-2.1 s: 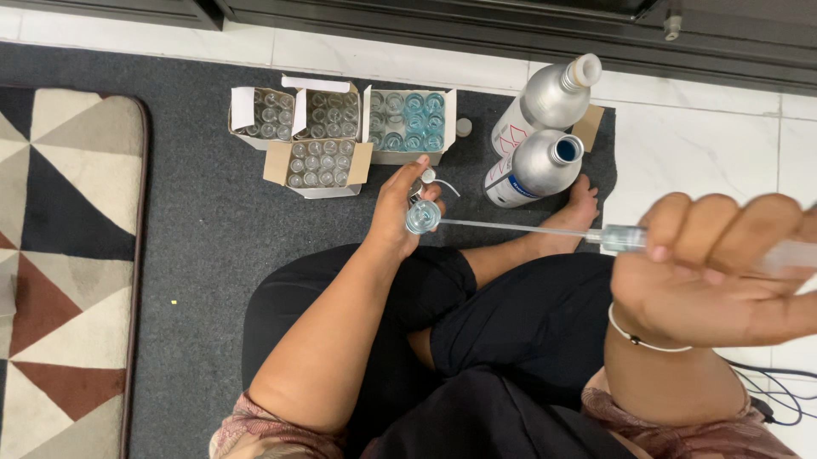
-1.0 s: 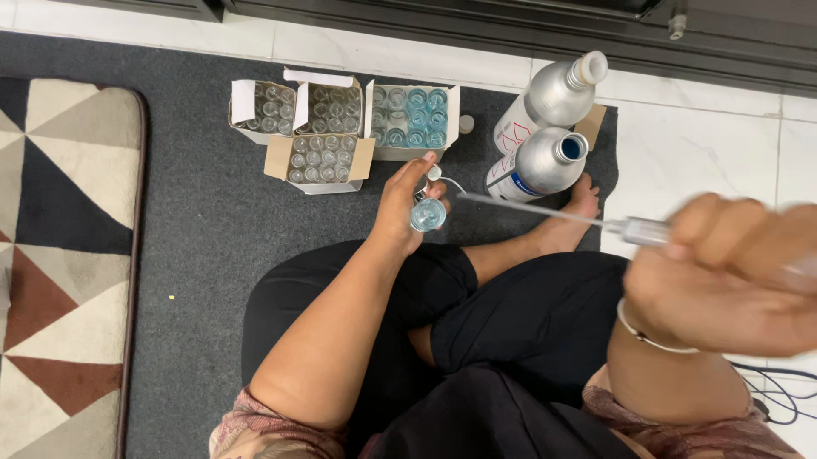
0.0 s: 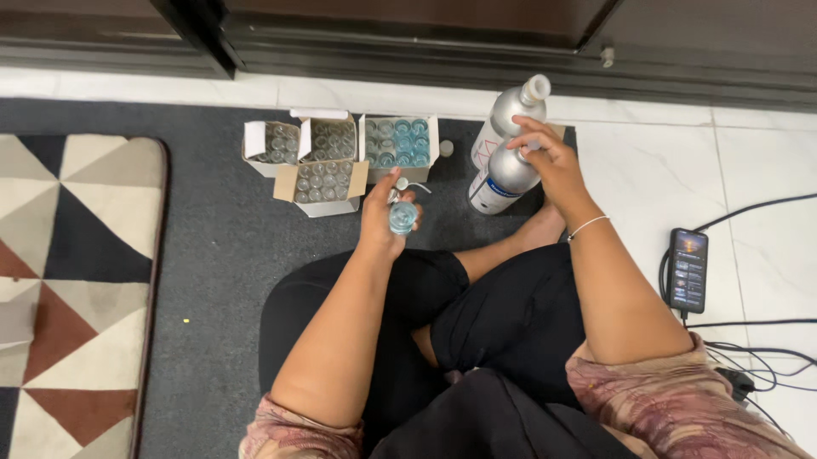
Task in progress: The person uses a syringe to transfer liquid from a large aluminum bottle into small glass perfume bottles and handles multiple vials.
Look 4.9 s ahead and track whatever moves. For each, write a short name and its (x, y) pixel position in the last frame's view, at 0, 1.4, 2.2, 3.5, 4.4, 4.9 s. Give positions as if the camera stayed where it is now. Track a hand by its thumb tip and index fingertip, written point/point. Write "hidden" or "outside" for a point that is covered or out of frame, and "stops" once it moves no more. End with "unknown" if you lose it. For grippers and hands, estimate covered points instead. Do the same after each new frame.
small glass bottle of blue perfume: (402, 218) outside (563, 265) (480, 249) (484, 248) (491, 246)
spray pump with dip tube: (402, 184) (341, 458) (400, 267) (472, 233) (497, 249) (508, 248)
silver perfume cap: (394, 196) outside (399, 303) (439, 260) (466, 269) (469, 272)
left hand: (398, 167)/(399, 185) outside/(309, 456) (380, 253)/(394, 259) (487, 237)/(475, 219) (510, 257)/(493, 240) (506, 252)/(518, 233)
right hand: (523, 153)/(510, 147) outside (531, 306)/(533, 234) (467, 268)/(470, 233) (476, 262)/(480, 229) (472, 263)/(478, 230)

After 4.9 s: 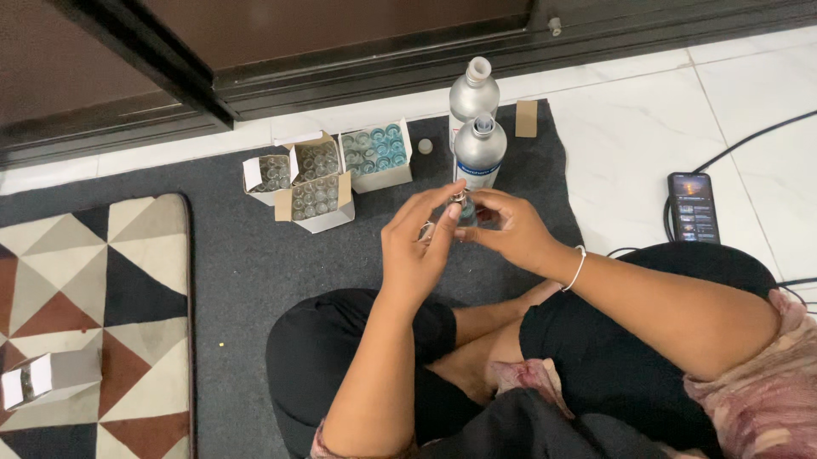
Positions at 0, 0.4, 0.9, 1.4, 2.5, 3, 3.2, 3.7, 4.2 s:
left hand: (457, 204)/(463, 183) (453, 202)/(458, 191) (460, 206)/(458, 192) (463, 212)/(461, 201) (460, 209)/(458, 182) (476, 222)/(464, 186) (472, 221)/(457, 194) (477, 217)/(463, 184) (456, 205)/(468, 192)
right hand: (449, 232)/(450, 200) (453, 237)/(451, 204) (454, 235)/(449, 207) (455, 244)/(452, 215) (453, 237)/(450, 209) (450, 242)/(447, 205) (457, 244)/(450, 213) (465, 229)/(465, 207) (456, 232)/(454, 207)

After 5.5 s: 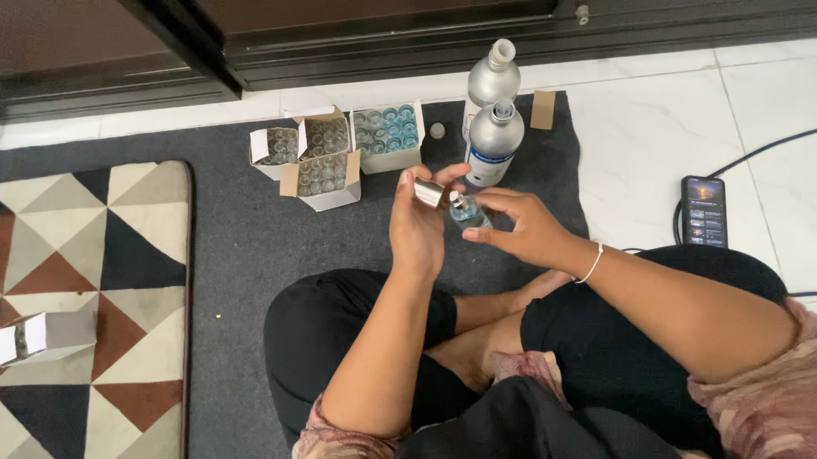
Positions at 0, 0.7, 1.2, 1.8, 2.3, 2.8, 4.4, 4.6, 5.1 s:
small glass bottle of blue perfume: (470, 215) (475, 226) (469, 183) (394, 114) (372, 130) (372, 136) hidden hidden hidden
silver perfume cap: (429, 193) (461, 211) (450, 167) (395, 105) hidden hidden hidden hidden hidden
small clear glass bottle: hidden hidden hidden hidden hidden hidden (618, 42) (662, 35) (666, 39)
left hand: (405, 171)/(428, 180) (447, 185)/(460, 193) (327, 178)/(319, 154) (283, 179)/(309, 167) (304, 176)/(322, 166) (314, 177)/(329, 168) (366, 182)/(379, 181) (445, 224)/(462, 231) unknown
right hand: (464, 232)/(458, 204) (466, 239)/(460, 214) (467, 196)/(464, 173) (384, 123)/(392, 101) (377, 142)/(372, 122) (379, 117)/(375, 116) (614, 85)/(595, 14) (663, 75)/outside (655, 68)/(659, 9)

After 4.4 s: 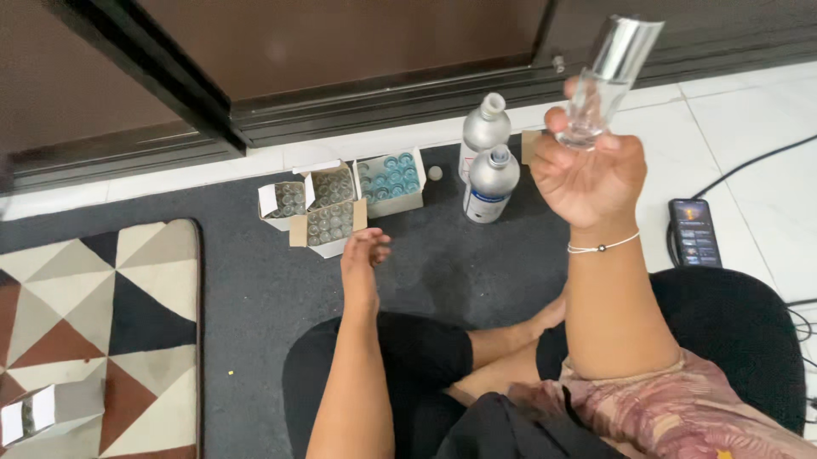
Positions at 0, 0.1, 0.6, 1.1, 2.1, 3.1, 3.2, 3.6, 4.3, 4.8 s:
small clear glass bottle: (590, 110) (626, 104) (629, 106) (575, 135) (496, 221) (506, 250) (507, 253) (524, 248) (513, 251) (512, 243)
silver perfume cap: (627, 50) (678, 38) (648, 51) (568, 81) (482, 179) (444, 228) (466, 231) (500, 240) (479, 234) (483, 236)
spray pump with dip tube: hidden hidden hidden hidden hidden (488, 218) (491, 219) (518, 220) (500, 223) (499, 218)
left hand: (370, 237)/(382, 234) (457, 275)/(473, 279) unknown
right hand: (592, 144)/(567, 88) (632, 136)/(610, 62) (625, 129)/(619, 83) (574, 168)/(556, 116) (492, 254)/(475, 208) (524, 278)/(470, 247) (527, 278)/(472, 248) (544, 270)/(494, 251) (524, 274)/(484, 246) (524, 269)/(477, 232)

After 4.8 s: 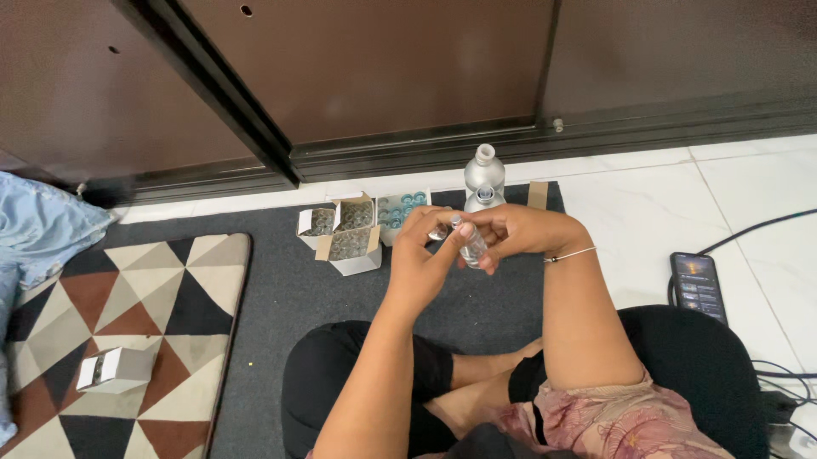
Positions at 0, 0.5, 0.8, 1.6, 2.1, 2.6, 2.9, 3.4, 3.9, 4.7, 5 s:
plastic syringe with long needle: (485, 193) (485, 193) (485, 193) (485, 193) (485, 193) (482, 192) (483, 183) (487, 179) stops
small clear glass bottle: (471, 247) (464, 243) (468, 232) (419, 261) (419, 270) stops
silver perfume cap: (438, 233) (428, 230) (382, 220) hidden hidden hidden hidden hidden hidden hidden hidden
spray pump with dip tube: (457, 223) (448, 220) (392, 210) (405, 257) stops
left hand: (470, 228)/(470, 215) (464, 228)/(442, 224) (398, 195)/(400, 218) (404, 256)/(417, 259) stops
right hand: (477, 269)/(445, 236) (467, 270)/(442, 237) (463, 254)/(450, 228) (415, 278)/(405, 251) (508, 182)/(511, 202) (477, 190)/(479, 179) (483, 177)/(480, 171) (496, 169)/(482, 172) (498, 171)/(492, 159) (496, 167)/(491, 167) (500, 165)/(491, 169)

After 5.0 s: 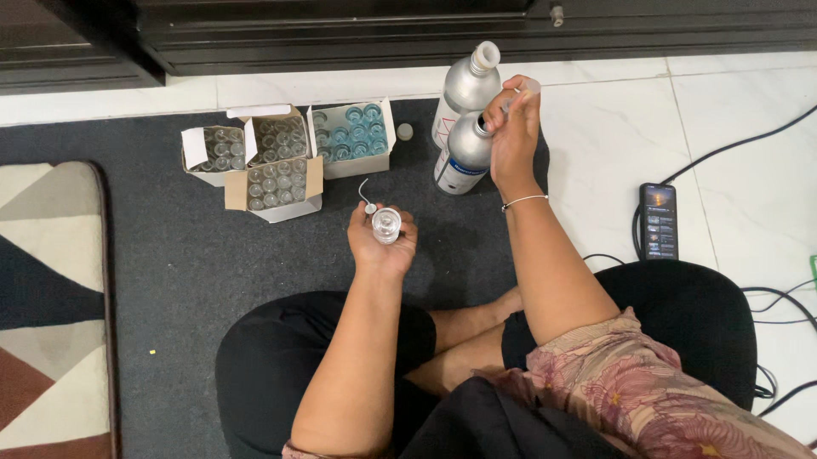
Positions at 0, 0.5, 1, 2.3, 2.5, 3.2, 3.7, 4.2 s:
plastic syringe with long needle: (508, 105) (515, 109) (637, 131) (590, 191) (585, 190) (626, 180) (601, 110) (500, 108)
right hand: (526, 91)/(503, 92) (561, 91)/(510, 81) (753, 131)/(645, 93) (739, 144)/(622, 90) (707, 138)/(625, 89) (733, 150)/(702, 88) (651, 109)/(633, 96) (519, 93)/(496, 92)

